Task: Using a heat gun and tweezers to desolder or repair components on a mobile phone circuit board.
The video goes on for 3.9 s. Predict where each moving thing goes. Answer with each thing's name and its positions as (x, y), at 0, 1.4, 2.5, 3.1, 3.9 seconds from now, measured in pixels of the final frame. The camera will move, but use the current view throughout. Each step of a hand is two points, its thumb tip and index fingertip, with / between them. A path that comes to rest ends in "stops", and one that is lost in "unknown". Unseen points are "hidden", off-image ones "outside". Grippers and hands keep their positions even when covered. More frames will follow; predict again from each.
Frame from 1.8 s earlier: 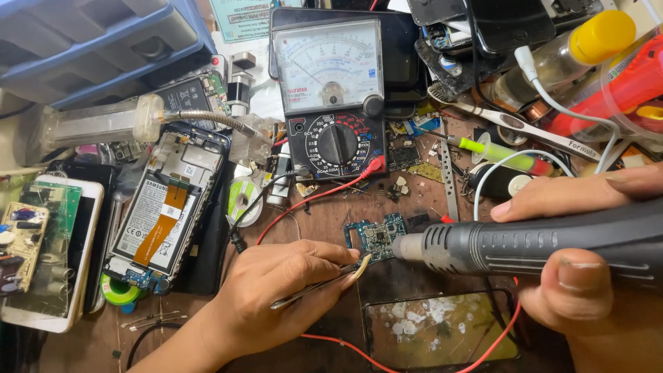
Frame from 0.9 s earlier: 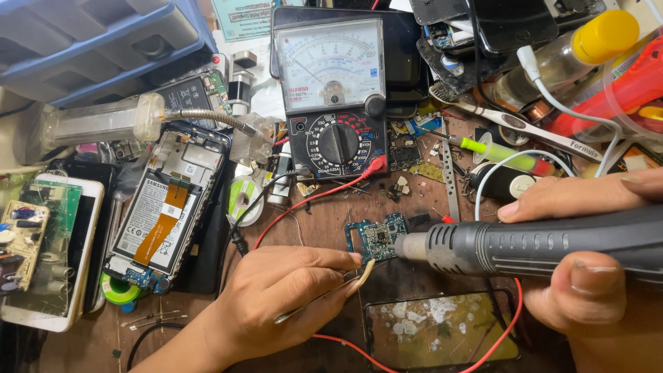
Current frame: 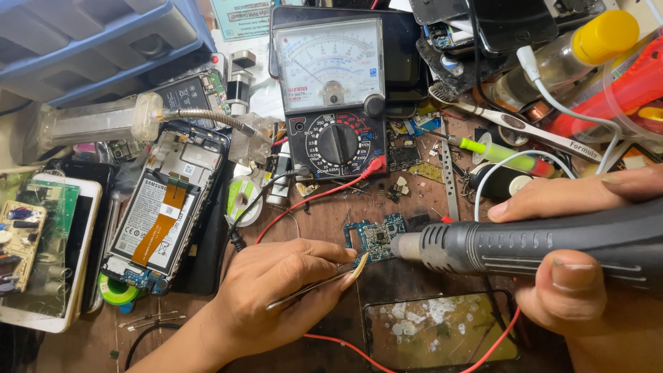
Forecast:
right hand: (553, 253)/(506, 226) (571, 246)/(519, 231) (579, 243)/(532, 222) (584, 245)/(515, 225) (581, 245)/(538, 218)

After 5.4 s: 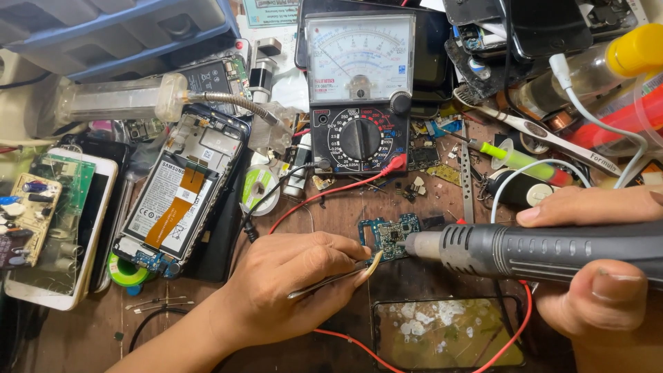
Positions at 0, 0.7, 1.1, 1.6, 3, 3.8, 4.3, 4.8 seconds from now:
right hand: (606, 294)/(589, 282) (620, 287)/(558, 258) (617, 286)/(581, 267) (598, 252)/(540, 260) (607, 250)/(530, 240) (619, 248)/(530, 215) (627, 256)/(540, 220) (632, 290)/(588, 270)

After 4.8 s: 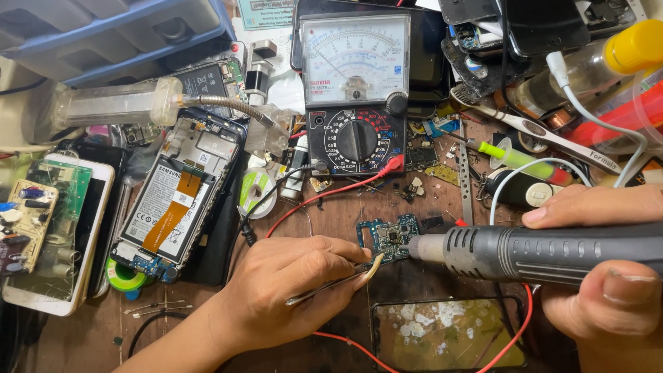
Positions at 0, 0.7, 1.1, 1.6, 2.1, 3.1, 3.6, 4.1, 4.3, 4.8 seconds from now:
right hand: (631, 291)/(587, 271) (630, 292)/(585, 282) (631, 291)/(579, 275) (577, 260)/(526, 232) (597, 261)/(602, 203) (560, 265)/(535, 236) (566, 263)/(542, 229) (584, 262)/(615, 197) (571, 258)/(531, 235) (580, 257)/(520, 230)

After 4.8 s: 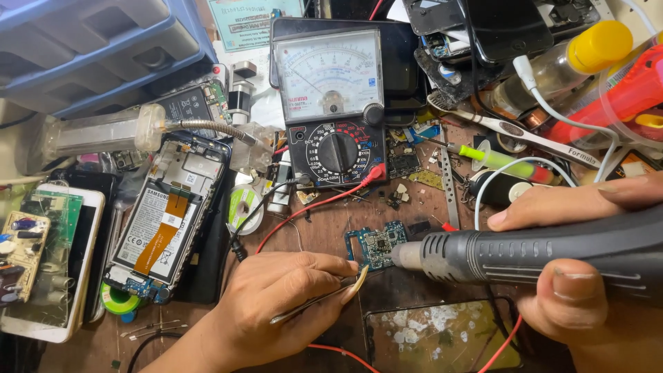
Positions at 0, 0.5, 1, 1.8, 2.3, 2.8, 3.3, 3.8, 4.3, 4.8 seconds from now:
right hand: (550, 255)/(499, 230) (558, 260)/(600, 199) (553, 255)/(504, 235) (552, 259)/(568, 196) (562, 256)/(507, 230) (555, 254)/(501, 229) (544, 260)/(498, 239) (547, 255)/(500, 236) (556, 259)/(507, 238) (553, 254)/(505, 237)

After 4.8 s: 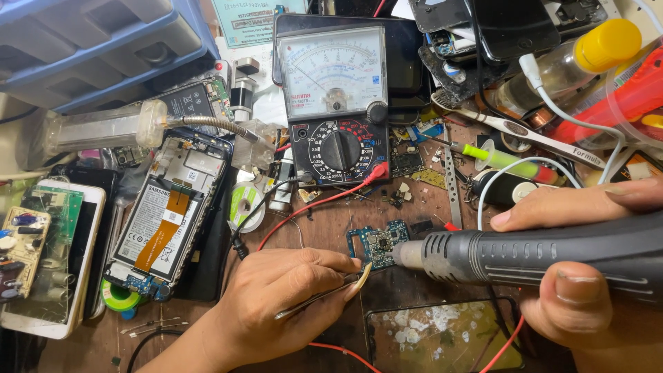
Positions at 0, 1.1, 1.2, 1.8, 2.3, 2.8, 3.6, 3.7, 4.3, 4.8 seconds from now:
black hot air gun: (527, 256) (526, 256) (527, 256) (529, 254) (529, 255) (529, 257) (525, 256) (523, 258) (517, 255) (509, 238)
left hand: (355, 289)/(340, 287) (353, 288)/(339, 286) (354, 290)/(339, 288) (354, 288)/(336, 287) (355, 286)/(338, 286) (354, 286)/(336, 285) (353, 289)/(338, 286) (351, 289)/(336, 286) (344, 290)/(331, 286) (340, 293)/(327, 288)
right hand: (560, 255)/(510, 238) (554, 255)/(501, 234) (555, 253)/(505, 234) (556, 255)/(519, 240) (553, 257)/(509, 242) (567, 259)/(605, 199) (557, 258)/(536, 231) (554, 261)/(514, 239) (587, 262)/(517, 262) (528, 230)/(521, 185)

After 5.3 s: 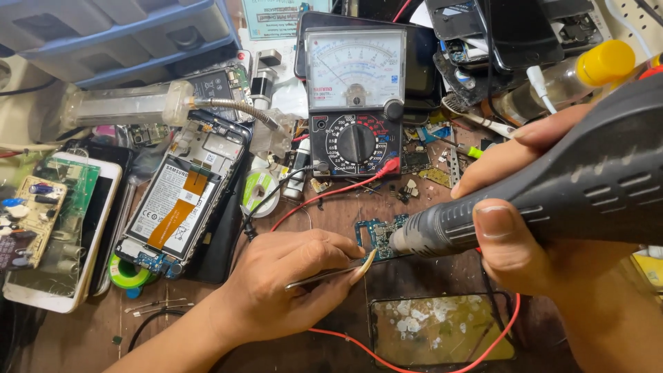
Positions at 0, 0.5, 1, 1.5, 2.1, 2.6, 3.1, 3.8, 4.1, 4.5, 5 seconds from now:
black hot air gun: (539, 197) (546, 206) (545, 206) (544, 207) (548, 208) stops
right hand: (473, 203)/(465, 185) (479, 223)/(488, 210) (485, 215)/(493, 209) (489, 213)/(491, 206) (488, 213)/(504, 189) (488, 218)/(496, 194) (487, 224)/(484, 209) (495, 220)/(493, 203) (498, 219)/(536, 158) (488, 224)/(522, 169) (493, 224)/(538, 159)

